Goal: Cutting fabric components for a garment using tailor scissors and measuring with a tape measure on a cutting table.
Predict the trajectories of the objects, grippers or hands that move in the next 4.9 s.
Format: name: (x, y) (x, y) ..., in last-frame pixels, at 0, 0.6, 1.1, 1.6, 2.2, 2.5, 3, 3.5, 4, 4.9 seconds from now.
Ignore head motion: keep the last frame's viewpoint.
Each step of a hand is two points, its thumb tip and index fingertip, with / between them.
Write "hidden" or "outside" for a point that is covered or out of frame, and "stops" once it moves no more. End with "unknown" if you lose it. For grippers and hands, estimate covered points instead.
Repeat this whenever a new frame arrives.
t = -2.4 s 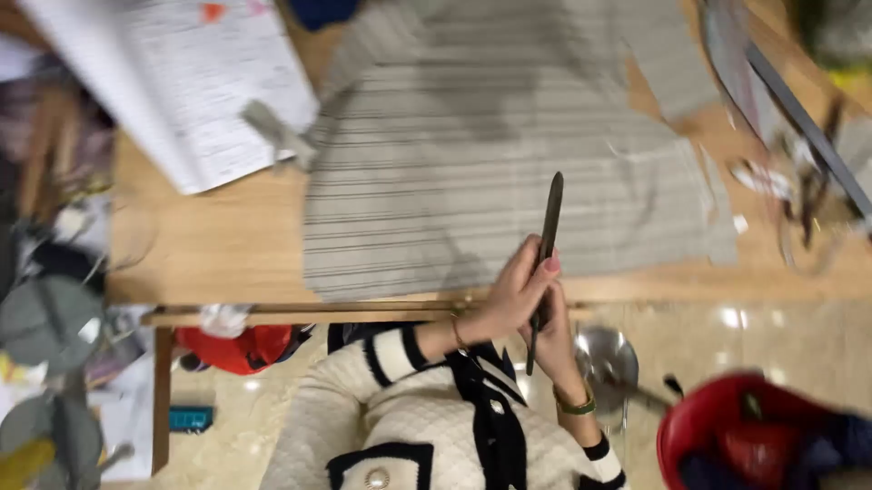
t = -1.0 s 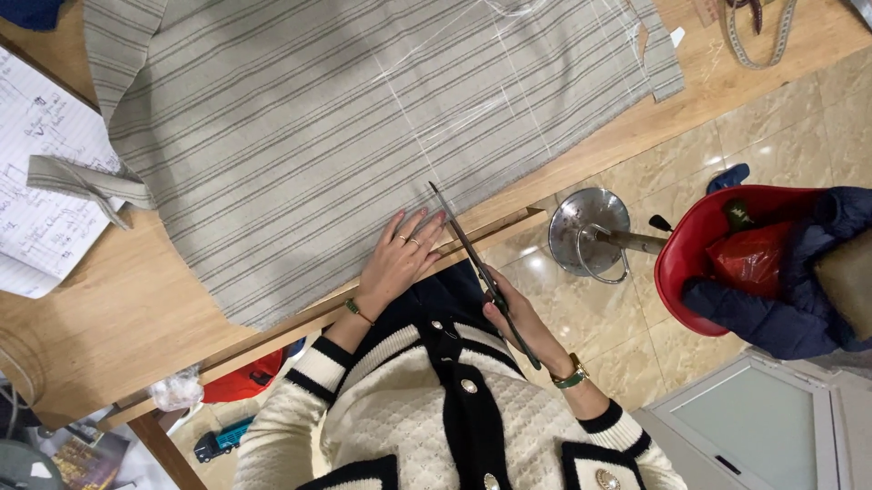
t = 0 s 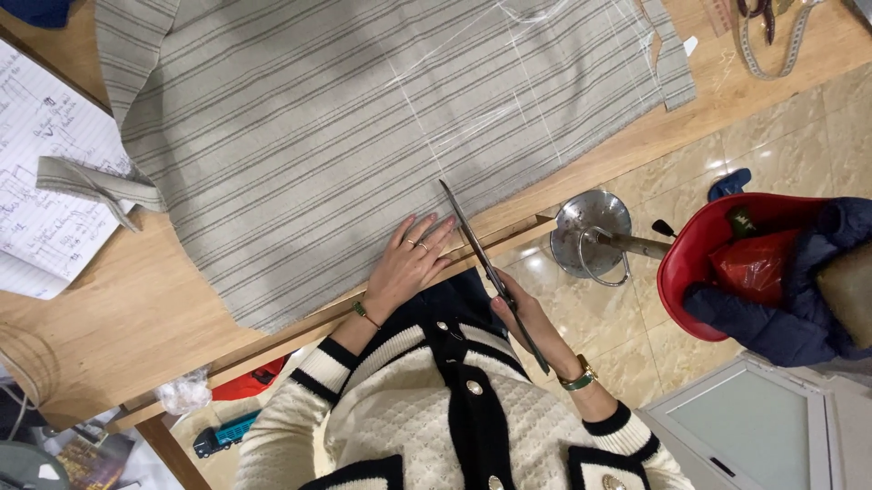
green-handled tailor scissors: (490, 271) (479, 252) (463, 229) (454, 206) (446, 189) (448, 191) (445, 181) (446, 181) (514, 152) outside
large gray striped fabric: (300, 136) (300, 136) (300, 136) (300, 136) (300, 136) (300, 136) (300, 136) (300, 136) (294, 78) (338, 48)
left hand: (452, 258)/(452, 233) (453, 258)/(453, 232) (451, 259)/(452, 235) (450, 261)/(449, 239) (451, 262)/(446, 241) (452, 259)/(448, 238) (452, 260)/(448, 236) (451, 259)/(447, 237) (368, 202)/(320, 175) (555, 87)/(518, 51)
right hand: (493, 298)/(489, 271) (473, 269)/(472, 245) (456, 238)/(453, 221) (445, 220)/(452, 205) (436, 201)/(446, 189) (439, 197)/(444, 191) (439, 188)/(441, 181) (438, 186)/(441, 180) (524, 160)/(499, 154) outside

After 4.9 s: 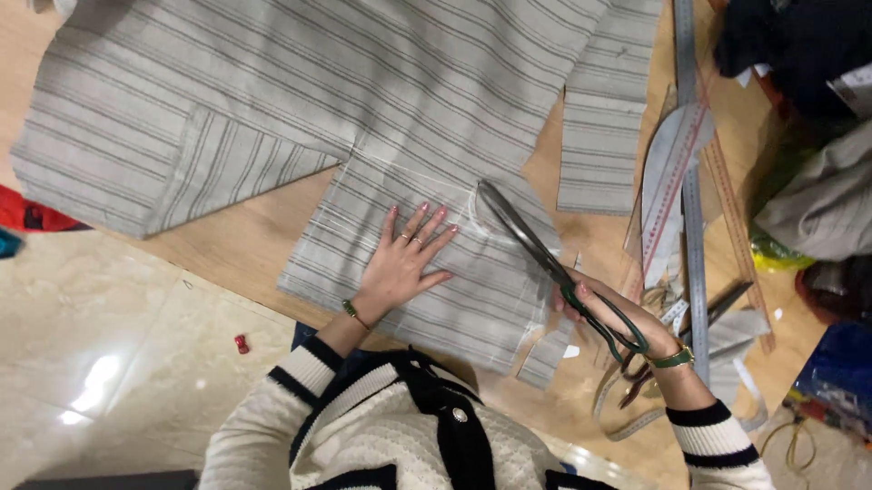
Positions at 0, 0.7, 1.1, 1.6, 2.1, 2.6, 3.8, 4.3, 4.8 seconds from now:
green-handled tailor scissors: (559, 275) (556, 219) (555, 210) (555, 209) (547, 212) (547, 208) (541, 203) (532, 199) (522, 197)
left hand: (456, 277)/(458, 228) (455, 282)/(459, 232) (454, 281)/(461, 231) (454, 281)/(460, 231) (493, 279)/(476, 217) (479, 253)/(486, 220) stops
right hand: (581, 278)/(546, 266) (565, 236)/(540, 211) (563, 231)/(538, 201) (555, 231)/(535, 200) (552, 228)/(529, 201) (556, 226)/(528, 198) (546, 223)/(526, 196) (532, 215)/(512, 190) (527, 216)/(510, 189)

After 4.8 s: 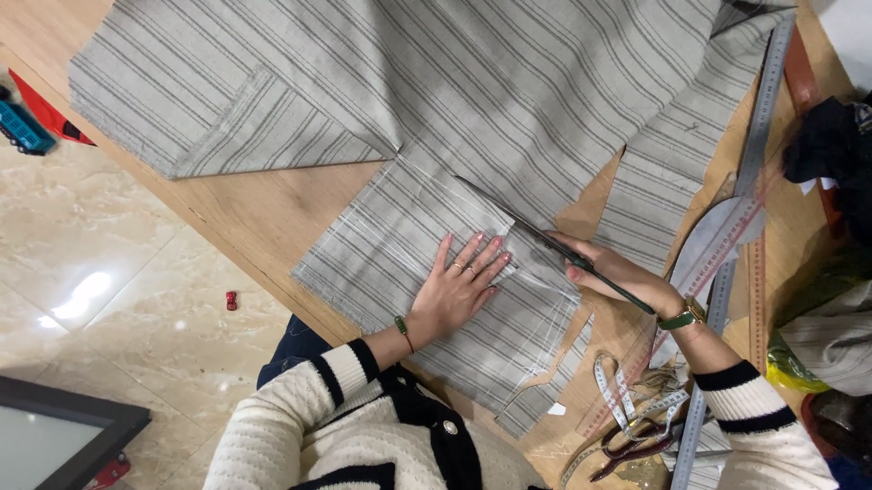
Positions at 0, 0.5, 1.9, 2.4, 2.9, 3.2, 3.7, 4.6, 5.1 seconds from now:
green-handled tailor scissors: (553, 244) (545, 238) (511, 215) (507, 214) (505, 213) (503, 213) (507, 211) (506, 214) (519, 251)
large gray striped fabric: (388, 79) (388, 79) (388, 79) (388, 79) (388, 79) (386, 44) (384, 42) (381, 39) (377, 50)
left hand: (496, 289)/(511, 255) (495, 290)/(511, 255) (499, 291)/(510, 255) (499, 293)/(510, 257) (467, 247)/(477, 223) (368, 146)/(380, 114) (356, 133)/(381, 121) (349, 131)/(380, 118) (350, 127)/(375, 111)
right hand: (554, 265)/(542, 231) (538, 256)/(526, 225) (504, 233)/(498, 201) (501, 229)/(499, 200) (499, 226)/(495, 200) (498, 230)/(497, 201) (506, 227)/(502, 201) (498, 224)/(498, 200) (524, 279)/(509, 246)

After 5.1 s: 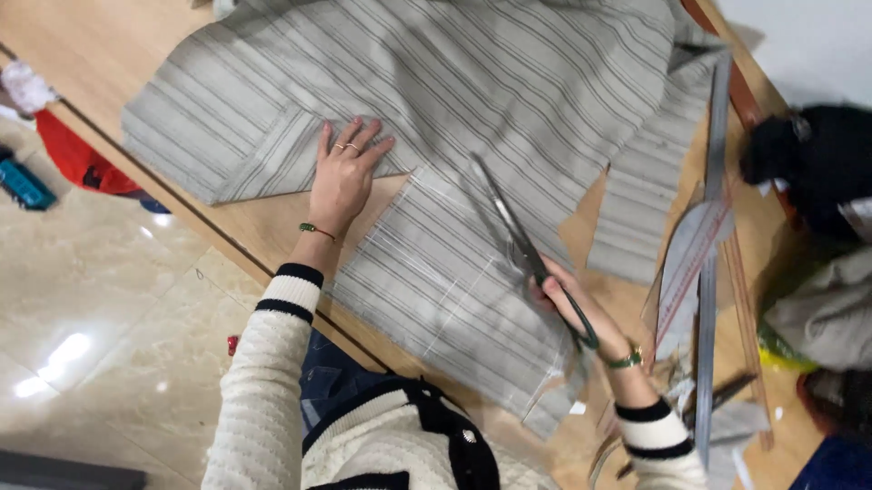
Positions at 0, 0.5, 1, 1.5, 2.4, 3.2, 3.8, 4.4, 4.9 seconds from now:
green-handled tailor scissors: (530, 253) (519, 377) (467, 398) (463, 447) (539, 473) (488, 450) (474, 469) (501, 477) (563, 402)
large gray striped fabric: (402, 88) (406, 99) (406, 99) (443, 86) (411, 94) stops
chalk-marked striped bodice piece: (450, 293) (458, 305) (456, 318) (479, 335) (511, 245) (481, 312) (466, 323) (501, 323) (490, 303)
left hand: (371, 156)/(393, 142) (404, 288)/(413, 235) (423, 274)/(436, 238) (546, 241)/(570, 211) (548, 211)/(552, 174) (446, 368)/(462, 317) (519, 258)/(532, 227) (591, 260)/(600, 259) (473, 349)/(495, 301)
right hand: (539, 275)/(519, 251) (525, 400)/(489, 411) (464, 422)/(454, 384) (454, 466)/(427, 463) (554, 487)/(505, 469) (497, 471)/(456, 457) outside/(434, 482) outside (529, 398)/(575, 392)

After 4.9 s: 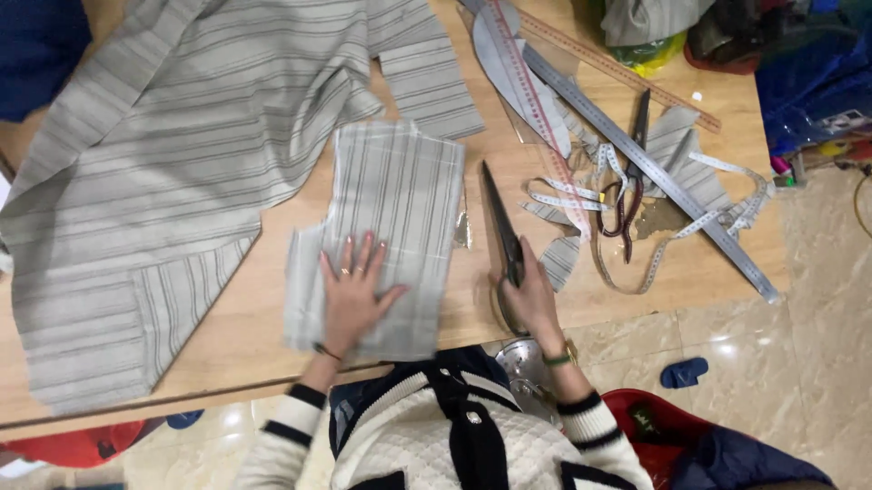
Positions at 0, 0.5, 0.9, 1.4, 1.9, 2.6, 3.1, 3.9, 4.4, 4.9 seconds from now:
green-handled tailor scissors: (511, 252) (495, 207) stops
large gray striped fabric: (177, 170) (177, 170) (177, 170) (177, 170) (149, 187) (153, 203) stops
chalk-marked striped bodice piece: (381, 245) (356, 250) (355, 244) (366, 248) stops
clear ruler with red markings: (535, 116) (535, 116) (529, 96) (532, 100) (386, 219) (411, 298) (412, 301) (411, 308) stops
left hand: (411, 285)/(388, 239) (345, 307)/(357, 252) (336, 302)/(347, 244) (375, 308)/(360, 248) (263, 230)/(247, 200) (289, 238)/(273, 205) (281, 237)/(288, 212) (281, 236)/(293, 213) (283, 235)/(293, 214) (277, 237)/(284, 214)
right hand: (484, 274)/(515, 236) (479, 235)/(500, 197) (543, 168)/(558, 155) (559, 165)/(564, 164) (512, 301)/(512, 306) (500, 367)/(505, 380) (498, 369)/(504, 380) (473, 356)/(474, 348) (471, 359)/(471, 352) (472, 345)/(474, 351)

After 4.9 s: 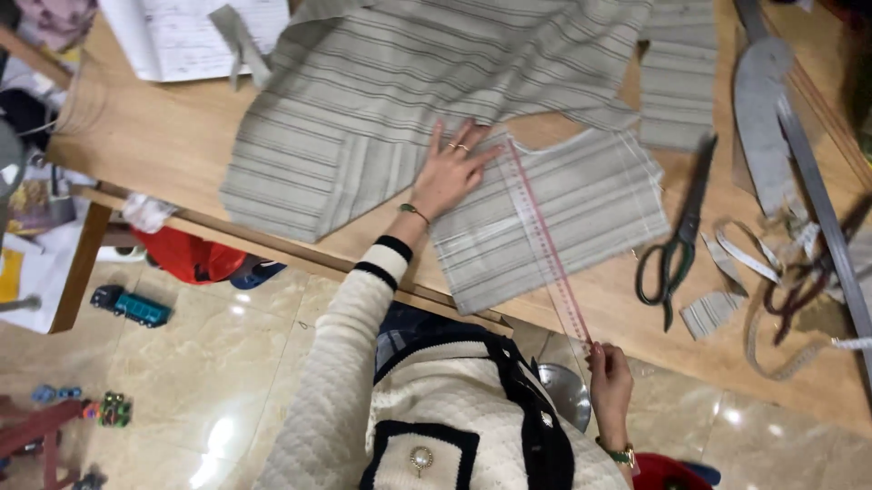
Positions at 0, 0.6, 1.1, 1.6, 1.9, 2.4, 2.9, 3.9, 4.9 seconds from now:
green-handled tailor scissors: (687, 230) (687, 230) (687, 230) (687, 230) (687, 230) (687, 230) (687, 230) (683, 230) (686, 285)
chalk-marked striped bodice piece: (548, 218) (548, 218) (548, 218) (548, 218) (548, 218) (548, 218) (545, 207) (570, 189) (609, 221)
clear ruler with red markings: (556, 286) (557, 287) (556, 290) (557, 283) (557, 281) (766, 227) (753, 234) (747, 262) (747, 262)
left hand: (483, 166)/(503, 148) (481, 164)/(501, 148) (483, 167)/(504, 151) (485, 163)/(507, 147) (484, 165)/(504, 144) (499, 170)/(505, 137) (624, 236)/(639, 208) (579, 205)/(595, 177) (604, 291)/(622, 283)
right hand: (598, 347)/(591, 353) (595, 341)/(591, 356) (592, 338)/(591, 350) (594, 335)/(592, 350) (594, 338)/(592, 349) (737, 310)/(743, 308) (732, 286)/(748, 285) (657, 285)/(679, 266) (669, 305)/(700, 300)

